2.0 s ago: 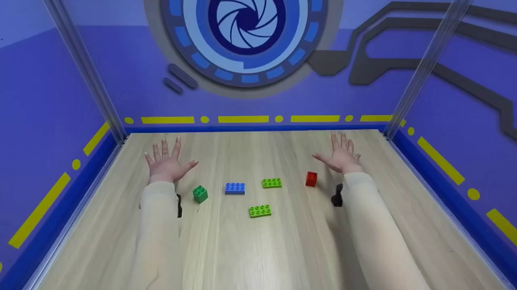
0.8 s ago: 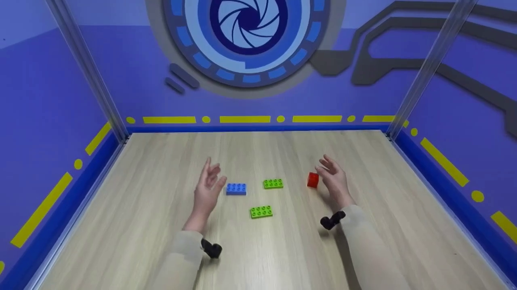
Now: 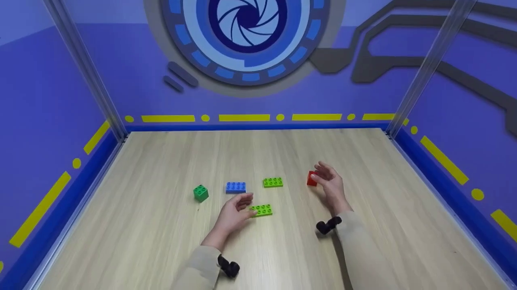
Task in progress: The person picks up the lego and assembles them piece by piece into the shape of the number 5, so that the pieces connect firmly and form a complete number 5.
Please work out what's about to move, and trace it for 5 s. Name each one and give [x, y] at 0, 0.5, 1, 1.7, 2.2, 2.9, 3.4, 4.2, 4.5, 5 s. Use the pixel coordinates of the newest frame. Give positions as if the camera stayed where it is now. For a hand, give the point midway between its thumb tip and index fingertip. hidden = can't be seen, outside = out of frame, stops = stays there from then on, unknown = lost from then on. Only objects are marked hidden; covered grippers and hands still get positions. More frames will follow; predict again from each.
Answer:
red square brick: [312, 178] [312, 178] [313, 178] [304, 185] [290, 188] [269, 203] stops
right hand: [319, 171] [317, 176] [317, 179] [309, 186] [294, 190] [274, 204] [273, 206] stops

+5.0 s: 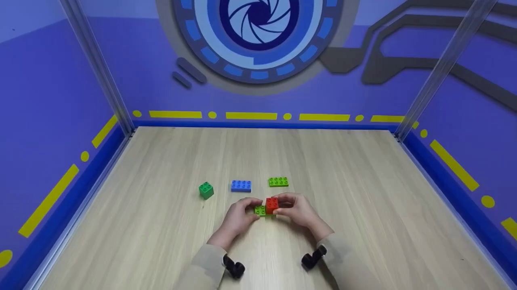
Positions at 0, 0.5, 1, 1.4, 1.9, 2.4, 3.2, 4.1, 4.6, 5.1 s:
left hand: [264, 211] [264, 211] [264, 211] [263, 211] [263, 212] [263, 212] [264, 211] [253, 195] [242, 185] [242, 186]

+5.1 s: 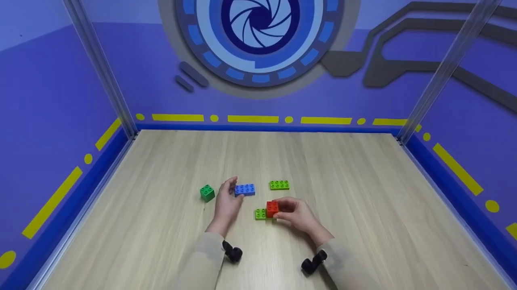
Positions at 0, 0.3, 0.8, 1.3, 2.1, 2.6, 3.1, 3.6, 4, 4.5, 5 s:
blue rectangular brick: [245, 189] [246, 190] [247, 192] [246, 190] [254, 194] [260, 197] [266, 202] stops
left hand: [243, 189] [245, 192] [247, 195] [246, 194] [252, 198] [258, 200] [262, 203] stops

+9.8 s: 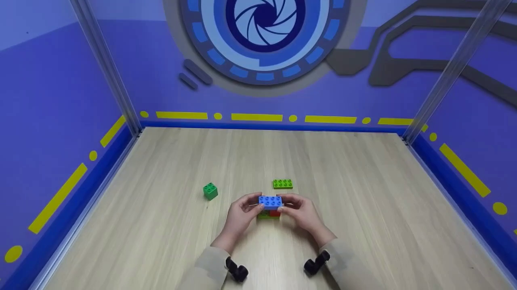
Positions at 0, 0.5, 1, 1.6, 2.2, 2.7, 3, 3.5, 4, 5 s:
dark green square brick: [210, 191] [210, 191] [210, 191] [210, 191] [210, 191] [210, 191] [211, 190] [211, 189] [211, 188] [221, 184]
left hand: [265, 201] [261, 198] [251, 193] [222, 184] [202, 182] [209, 186] [210, 188] [212, 191] [214, 190] [223, 188]

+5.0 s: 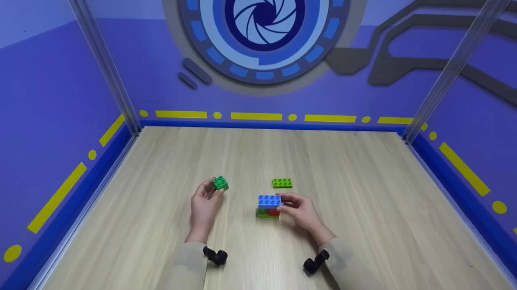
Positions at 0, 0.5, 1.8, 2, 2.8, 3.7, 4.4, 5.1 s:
dark green square brick: [221, 184] [230, 185] [260, 191] [262, 192] [263, 194] stops
left hand: [223, 187] [232, 187] [262, 192] [263, 193] [265, 194] stops

